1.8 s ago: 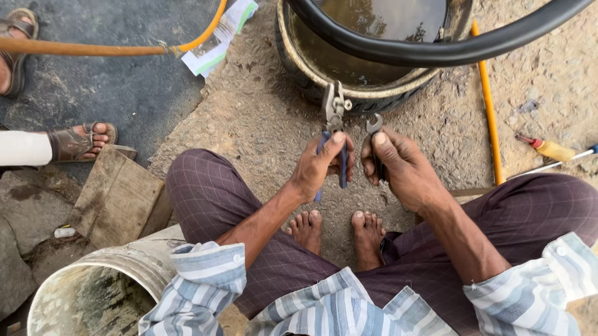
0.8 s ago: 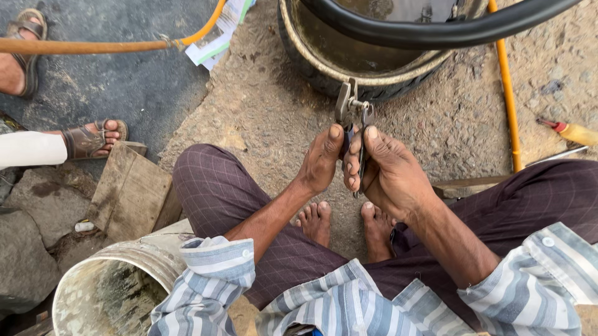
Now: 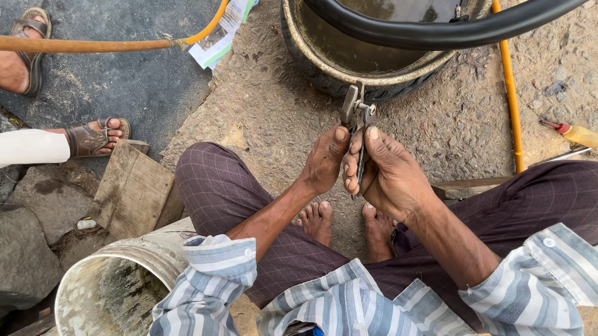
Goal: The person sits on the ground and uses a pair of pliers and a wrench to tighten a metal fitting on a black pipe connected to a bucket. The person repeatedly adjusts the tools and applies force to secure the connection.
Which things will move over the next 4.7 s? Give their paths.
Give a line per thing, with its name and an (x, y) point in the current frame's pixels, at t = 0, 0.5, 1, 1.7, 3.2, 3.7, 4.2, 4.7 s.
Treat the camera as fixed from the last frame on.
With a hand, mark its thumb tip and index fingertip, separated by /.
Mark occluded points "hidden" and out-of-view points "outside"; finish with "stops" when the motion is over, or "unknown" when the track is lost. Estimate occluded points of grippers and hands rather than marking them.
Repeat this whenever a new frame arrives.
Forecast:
blue-handled pliers: (348, 125) (345, 124) (347, 125) (356, 131) (369, 146) (376, 152) (365, 134) (363, 136)
small open-ended wrench: (361, 152) (359, 152) (362, 151) (372, 136) (403, 141) (423, 142) (473, 119) (395, 132)
small metal bolt fitting: (365, 106) (362, 106) (363, 106) (376, 119) (395, 130) (403, 143) (396, 113) (384, 121)
left hand: (339, 135)/(359, 143) (335, 133)/(355, 149) (337, 135)/(353, 149) (342, 139)/(360, 157) (356, 150)/(358, 179) (369, 160)/(358, 184) (364, 161)/(362, 157) (355, 161)/(371, 145)
right hand: (377, 129)/(358, 150) (374, 130)/(354, 149) (378, 130)/(357, 149) (379, 141)/(358, 164) (397, 152)/(401, 157) (435, 148)/(445, 136) (454, 106)/(452, 96) (391, 129)/(396, 119)

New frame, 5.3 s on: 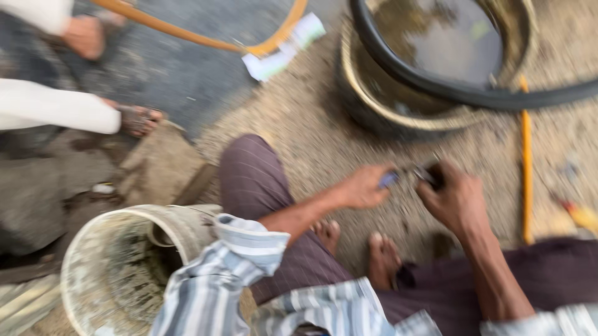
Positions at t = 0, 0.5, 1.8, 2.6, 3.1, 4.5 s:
blue-handled pliers: (392, 176) (390, 162) (267, 67) (305, 117) (307, 125) (311, 140)
small open-ended wrench: (427, 176) (431, 184) (442, 179) (428, 183) (406, 184) (366, 159)
small metal bolt fitting: (418, 159) (415, 156) hidden (305, 97) hidden (315, 123)
left hand: (388, 189)/(396, 175) (389, 176)/(387, 165) (286, 70)/(289, 74) (323, 114)/(322, 121) (322, 126)/(317, 131) (318, 148)/(317, 147)
right hand: (421, 180)/(428, 172) (423, 181)/(434, 155) (429, 183)/(448, 159) (423, 187)/(435, 165) (410, 189)/(413, 183) (368, 165)/(368, 155)

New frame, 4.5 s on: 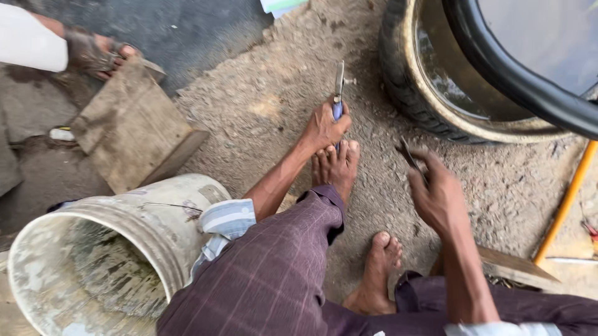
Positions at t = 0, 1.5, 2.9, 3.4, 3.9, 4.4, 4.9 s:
small open-ended wrench: (411, 160) hidden (353, 98) (367, 97) (373, 68) (369, 76) (365, 83)
small metal bolt fitting: (349, 81) (361, 87) (352, 80) (350, 77) (356, 76) stops
right hand: (414, 171)/(415, 152) (385, 56)/(393, 54) (345, 125)/(360, 99) (362, 130)/(372, 103) (402, 67)/(386, 66) (389, 79)/(382, 78) (387, 82)/(378, 81)

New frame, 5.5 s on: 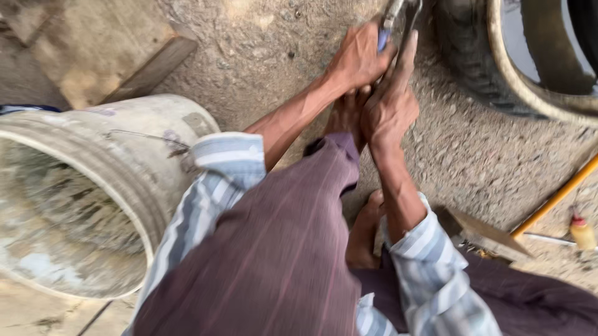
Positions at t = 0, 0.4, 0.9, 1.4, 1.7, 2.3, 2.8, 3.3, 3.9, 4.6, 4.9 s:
blue-handled pliers: (386, 28) (384, 50) (375, 36) outside outside (503, 207) (478, 178) (463, 157) (459, 140) (462, 145) (466, 150)
small open-ended wrench: (407, 33) (419, 47) (442, 62) outside outside outside (585, 209) (549, 170) (545, 148) (531, 152) (531, 154)
small metal bolt fitting: (405, 19) (409, 24) (399, 6) outside outside outside (536, 175) hidden hidden (509, 135) (516, 140)
left hand: (385, 57)/(374, 58) (380, 60)/(375, 60) (375, 56)/(370, 52) outside outside (538, 234)/(516, 192) (467, 212)/(484, 168) (447, 186)/(442, 172) (426, 178)/(436, 155) (420, 174)/(444, 144) (421, 175)/(447, 150)
right hand: (380, 80)/(411, 53) (419, 84)/(433, 58) (470, 64)/(459, 54) outside outside (595, 215)/outside (553, 193)/(555, 190) (525, 155)/(521, 154) (518, 144)/(515, 143) (512, 148)/(499, 151) (511, 149)/(497, 155)

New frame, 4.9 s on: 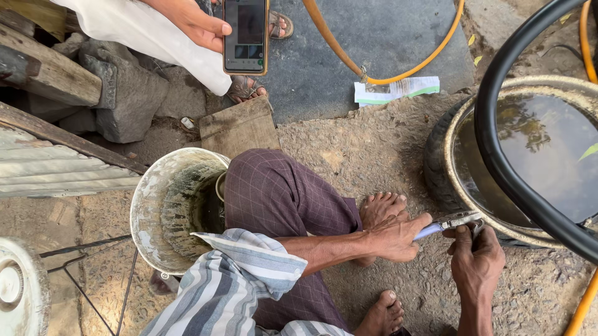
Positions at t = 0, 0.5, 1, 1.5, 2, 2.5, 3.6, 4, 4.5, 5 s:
small open-ended wrench: (476, 232) (473, 236) (467, 236) (471, 237) (470, 238) (471, 239) (469, 240) (469, 240) (472, 245) (482, 250)
left hand: (406, 243)/(422, 225) (404, 244)/(427, 226) (404, 246)/(425, 227) (412, 245)/(422, 226) (417, 253)/(417, 226) (405, 247)/(417, 222) (407, 244)/(416, 220) (406, 245)/(415, 225) (407, 247)/(415, 231) (411, 249)/(420, 231)
right hand: (461, 226)/(456, 234) (462, 229)/(460, 231) (459, 229)/(459, 237) (462, 228)/(465, 235) (460, 227)/(464, 232) (459, 229)/(465, 234) (460, 231)/(465, 238) (459, 231)/(465, 238) (459, 242)/(466, 249) (464, 241)/(471, 250)

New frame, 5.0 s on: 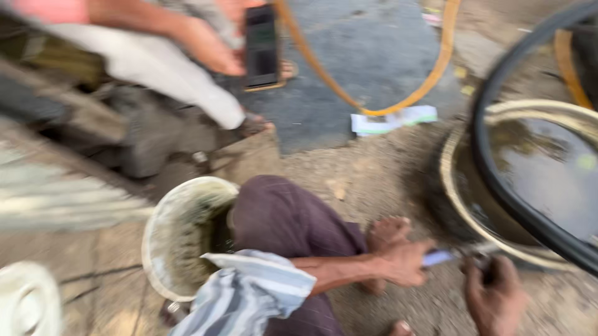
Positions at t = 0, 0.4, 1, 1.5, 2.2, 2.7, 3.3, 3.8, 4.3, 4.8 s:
blue-handled pliers: (446, 255) (440, 254) (442, 255) (440, 257) (438, 255) (454, 233) (457, 250) (457, 251) (460, 254) (448, 259)
small open-ended wrench: (486, 269) (473, 263) (477, 273) (476, 276) (471, 272) (519, 257) (498, 267) (494, 265) (495, 270) (491, 271)
small metal bolt fitting: (470, 253) (469, 253) (471, 257) (470, 260) (466, 258) (493, 225) (489, 246) (488, 245) (494, 251) (487, 257)
left hand: (418, 275)/(425, 255) (414, 274)/(419, 253) (414, 272)/(419, 256) (415, 273)/(418, 256) (412, 270)/(416, 255) (435, 258)/(446, 247) (441, 275)/(460, 272) (438, 274)/(453, 271) (450, 276)/(450, 271) (441, 273)/(433, 277)
right hand: (468, 261)/(476, 270) (459, 259)/(471, 265) (464, 266)/(477, 262) (462, 269)/(478, 260) (460, 263)/(473, 255) (500, 258)/(520, 249) (503, 271)/(485, 271) (501, 268)/(483, 271) (506, 272)/(478, 278) (485, 276)/(476, 287)

